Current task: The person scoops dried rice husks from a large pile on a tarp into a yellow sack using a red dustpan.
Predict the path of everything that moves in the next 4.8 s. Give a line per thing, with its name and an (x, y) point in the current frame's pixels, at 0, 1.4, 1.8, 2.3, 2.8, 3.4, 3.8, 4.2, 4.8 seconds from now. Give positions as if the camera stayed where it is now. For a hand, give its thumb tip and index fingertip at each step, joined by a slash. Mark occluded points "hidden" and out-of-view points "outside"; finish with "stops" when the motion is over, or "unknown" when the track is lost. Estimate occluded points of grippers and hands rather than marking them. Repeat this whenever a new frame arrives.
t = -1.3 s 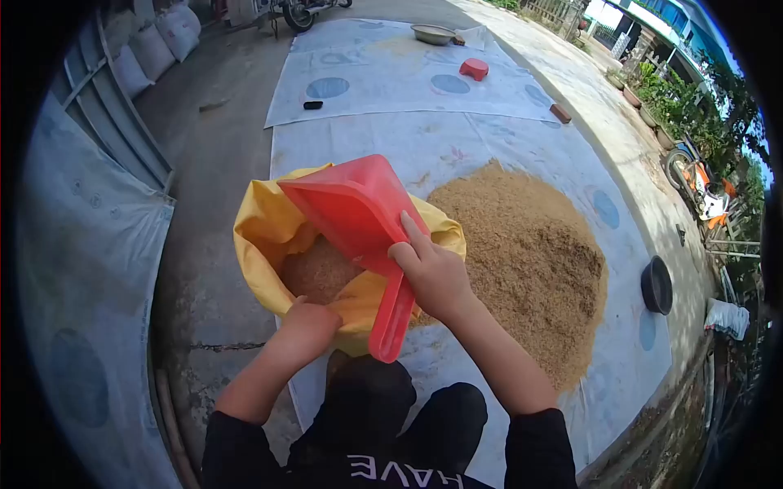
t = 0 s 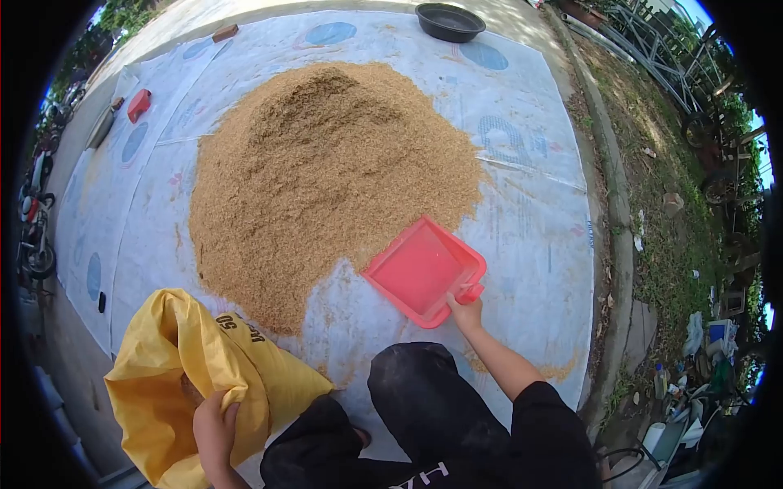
red plastic dustpan: (426, 271) (422, 280) (421, 254) (356, 213) (151, 325) (145, 432) (148, 443) (141, 453) (112, 383)
yellow sack: (196, 385) (194, 377) (190, 388) (179, 403) (174, 434) (173, 463) (172, 447) (175, 453) (157, 440)
left hand: (236, 407)/(227, 398) (220, 414)/(212, 408) (232, 451)/(200, 425) (220, 464)/(207, 452) (219, 480)/(223, 479) outside outside outside (218, 482)/(204, 472)
right hand: (449, 296)/(462, 287) (447, 287)/(458, 278) (455, 285)/(467, 276) (419, 238)/(430, 224) (190, 282)/(181, 256) (121, 394)/(110, 382) (121, 418)/(109, 402) (122, 437)/(109, 423) (96, 340)/(89, 306)

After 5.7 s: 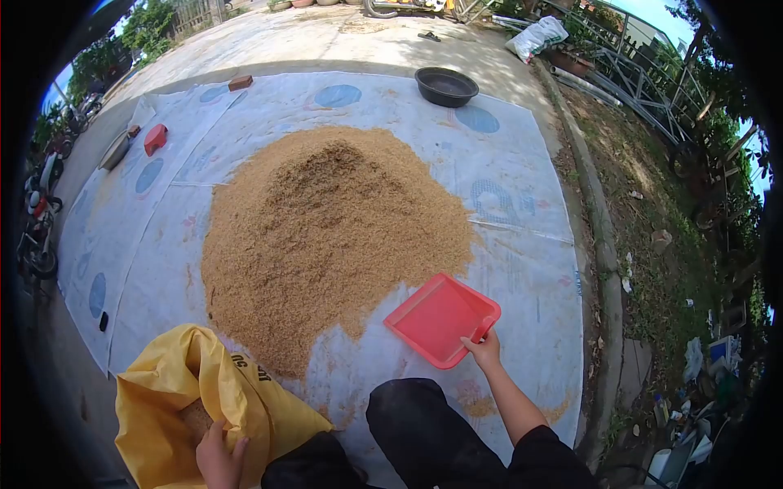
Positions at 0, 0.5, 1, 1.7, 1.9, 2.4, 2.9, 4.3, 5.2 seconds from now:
red plastic dustpan: (443, 320) (419, 298) (441, 316) (480, 337) (480, 336) (460, 305) (454, 309) (441, 306) (166, 354)
yellow sack: (206, 410) (218, 389) (209, 408) (209, 408) (209, 408) (209, 408) (209, 408) (205, 412) (197, 432)
left hand: (250, 441)/(223, 430) (233, 416)/(223, 409) (235, 433)/(295, 397) (284, 386)/outside (292, 379)/outside (333, 378)/(443, 465) (331, 363)/(451, 442) (167, 479)/(144, 480) outside/(159, 484)
right hand: (463, 338)/(476, 325) (429, 316)/(443, 304) (463, 342)/(474, 335) (498, 363)/(509, 358) (499, 362)/(510, 357) (480, 323)/(487, 317) (472, 323)/(481, 315) (472, 331)/(482, 322) (201, 320)/(196, 297)

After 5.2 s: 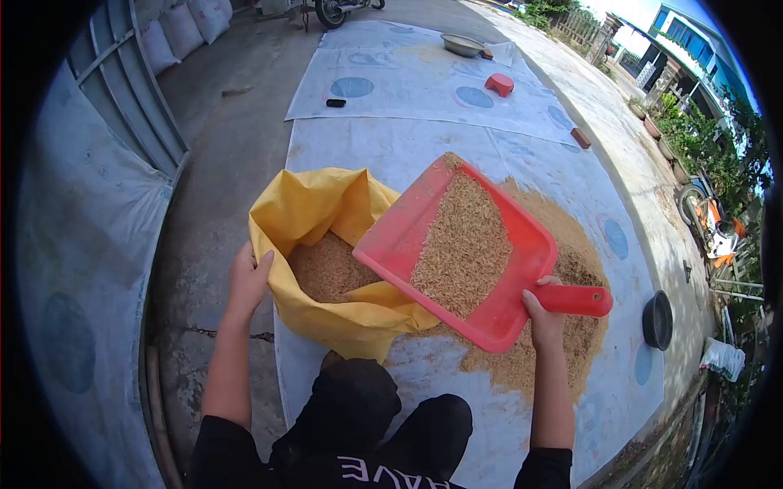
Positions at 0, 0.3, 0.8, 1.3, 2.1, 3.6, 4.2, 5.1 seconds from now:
red plastic dustpan: (462, 253) (402, 253) (374, 265) (354, 246) (557, 325) (503, 404) (506, 396) (515, 404)
yellow sack: (333, 263) (307, 261) (330, 263) (323, 265) (372, 272) (412, 293) (408, 293) (401, 289)
left hand: (270, 253)/(269, 241) (267, 253)/(269, 234) (272, 260)/(270, 237) (263, 270)/(260, 242) (303, 261)/(287, 225) (413, 328)/(429, 316) (411, 319)/(426, 307) (404, 319)/(423, 306)
right hand: (524, 293)/(539, 283) (458, 279)/(472, 264) (408, 255)/(418, 236) (357, 216)/(367, 199) (589, 362)/(599, 355) (495, 416)/(501, 426) (497, 409)/(505, 412) (504, 430)/(510, 435)

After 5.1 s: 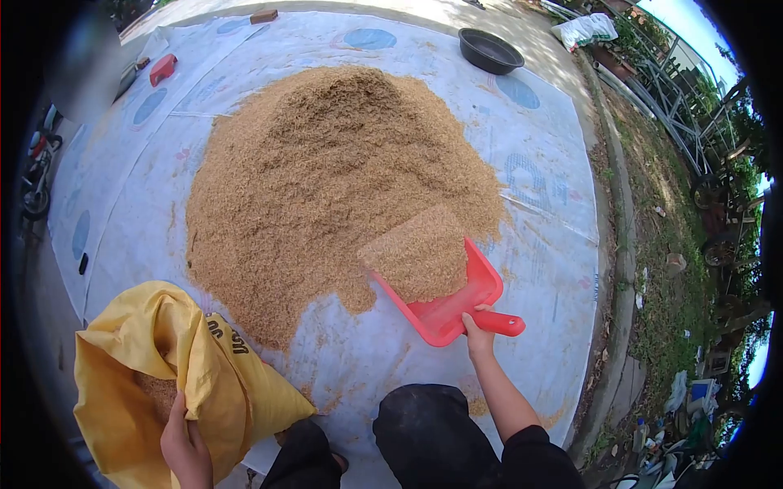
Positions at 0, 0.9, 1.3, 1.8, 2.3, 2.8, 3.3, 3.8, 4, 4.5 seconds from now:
red plastic dustpan: (437, 281) (189, 292) (112, 420) (108, 456) (89, 440) hidden (267, 256) (432, 315) (407, 299) (391, 289)
yellow sack: (177, 381) (130, 434) (129, 467) (128, 464) (129, 468) (125, 458) (138, 420) (189, 372) (191, 366) (188, 363)
left hand: (186, 423)/(178, 393) outside/(211, 488) outside outside outside outside/(183, 488) (202, 477)/(178, 449) (218, 420)/(216, 404) (219, 419)/(216, 407) (212, 417)/(209, 404)
right hand: (463, 315)/(475, 310) (282, 272)/(281, 226) (107, 381)/(90, 349) (93, 439)/(79, 414) (99, 444)/(84, 435) unknown

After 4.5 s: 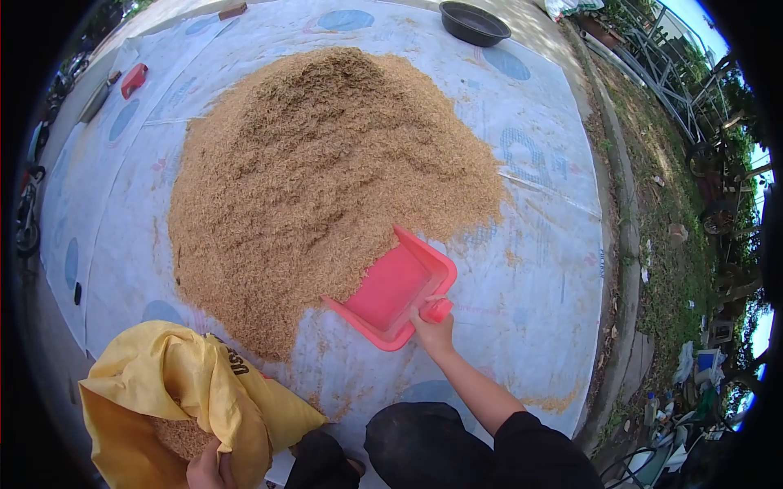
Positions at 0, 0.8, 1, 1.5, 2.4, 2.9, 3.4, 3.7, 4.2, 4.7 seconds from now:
red plastic dustpan: (391, 290) (392, 284) (354, 274) (190, 392) (119, 448) (81, 428) (86, 380) (369, 279) (405, 276) (389, 280)
yellow sack: (186, 403) (157, 419) (146, 431) (143, 453) (146, 445) (142, 437) (149, 439) (157, 437) (150, 421) (131, 426)
left hand: (221, 456)/(215, 442) (223, 468)/(223, 452) outside/(202, 475) outside outside outside outside outside outside outside
right hand: (411, 311)/(426, 304) (434, 316)/(448, 306) (414, 316)/(433, 300) (204, 440)/(192, 408) unknown

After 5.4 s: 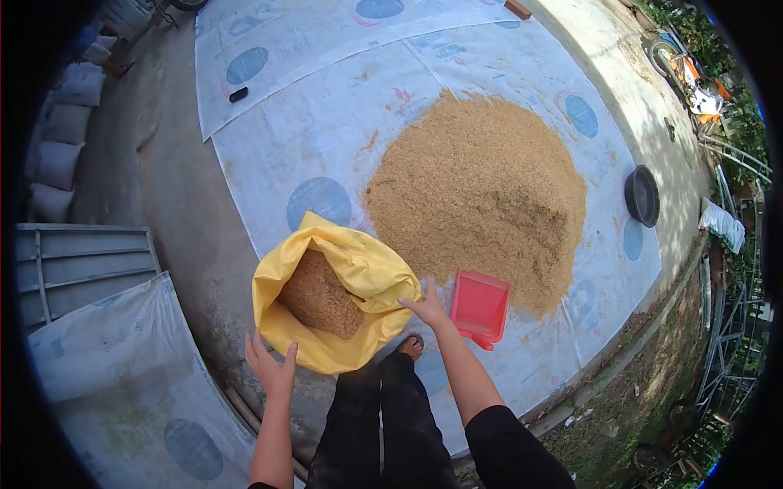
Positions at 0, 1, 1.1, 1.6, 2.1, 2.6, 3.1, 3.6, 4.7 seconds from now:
yellow sack: (330, 293) (323, 298) (333, 297) (324, 296) (326, 296) (321, 295) (306, 291) (287, 279) (305, 266)
left hand: (293, 349)/(259, 333) (258, 314)/(266, 315) (266, 309)/(274, 310) (253, 292)/(259, 300) (248, 296)/(253, 300) (250, 297)/(256, 304) (215, 284)/(227, 279) (214, 276)/(227, 276) (243, 274)/(250, 277)
right hand: (399, 300)/(430, 278) (405, 303)/(403, 297) (410, 297)/(408, 293) (389, 317)/(390, 311) (412, 311)/(413, 306) (403, 312)/(400, 306) (385, 312)/(382, 305) (352, 305)/(351, 302) (365, 286)/(366, 282)

